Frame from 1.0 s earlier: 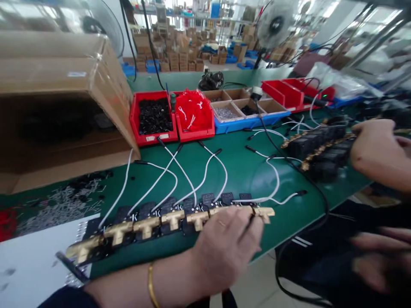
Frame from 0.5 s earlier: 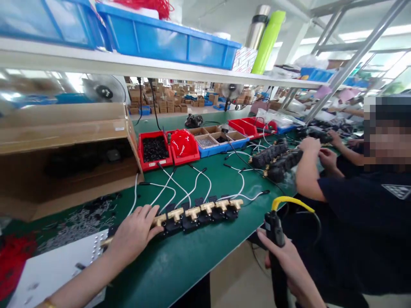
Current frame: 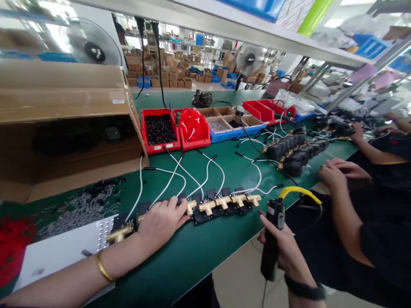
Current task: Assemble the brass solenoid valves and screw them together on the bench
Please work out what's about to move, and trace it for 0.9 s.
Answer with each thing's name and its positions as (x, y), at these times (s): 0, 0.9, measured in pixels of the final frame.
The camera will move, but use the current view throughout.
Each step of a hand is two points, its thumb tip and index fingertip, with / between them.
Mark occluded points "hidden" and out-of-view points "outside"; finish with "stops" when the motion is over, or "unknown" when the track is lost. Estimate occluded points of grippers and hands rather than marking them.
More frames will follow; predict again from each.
black electric screwdriver with yellow cable: (272, 240) (280, 226)
brass solenoid valve with white wire: (141, 221) (146, 181)
brass solenoid valve with white wire: (190, 208) (179, 173)
left hand: (185, 216)/(184, 204) (226, 225)/(231, 193)
right hand: (260, 217)/(260, 212) (274, 207)/(268, 194)

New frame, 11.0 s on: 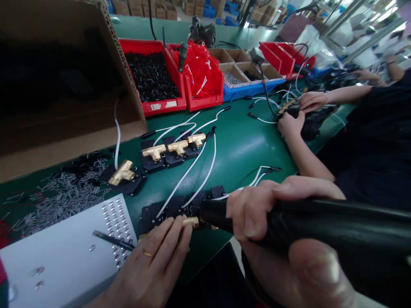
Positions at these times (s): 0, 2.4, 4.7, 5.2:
black electric screwdriver with yellow cable: (308, 229) (296, 199) hidden hidden
brass solenoid valve with white wire: (147, 234) (137, 243) (138, 236) (141, 236)
left hand: (180, 260)/(193, 235) (173, 257)/(183, 238) (134, 271)/(151, 246) (140, 270)/(153, 245)

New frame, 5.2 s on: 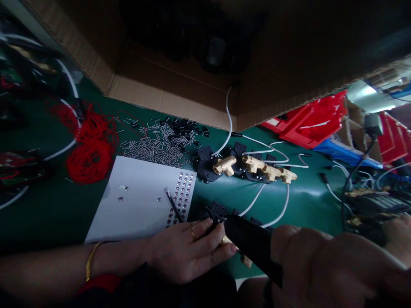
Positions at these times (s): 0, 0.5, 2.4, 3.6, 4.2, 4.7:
black electric screwdriver with yellow cable: hidden hidden outside outside (318, 224) (314, 292)
brass solenoid valve with white wire: (253, 165) (253, 165) (253, 165) (253, 165) (253, 165) (253, 216)
brass solenoid valve with white wire: (288, 177) (288, 177) (288, 177) (288, 177) (281, 205) (276, 229)
brass solenoid valve with white wire: (222, 233) (224, 238) (331, 217) (331, 217) (331, 217) hidden
left hand: (211, 261)/(230, 250) (206, 252)/(230, 248) (248, 276)/(271, 246) (258, 197)/(271, 166) (252, 178)/(269, 163) (249, 227)/(269, 212)

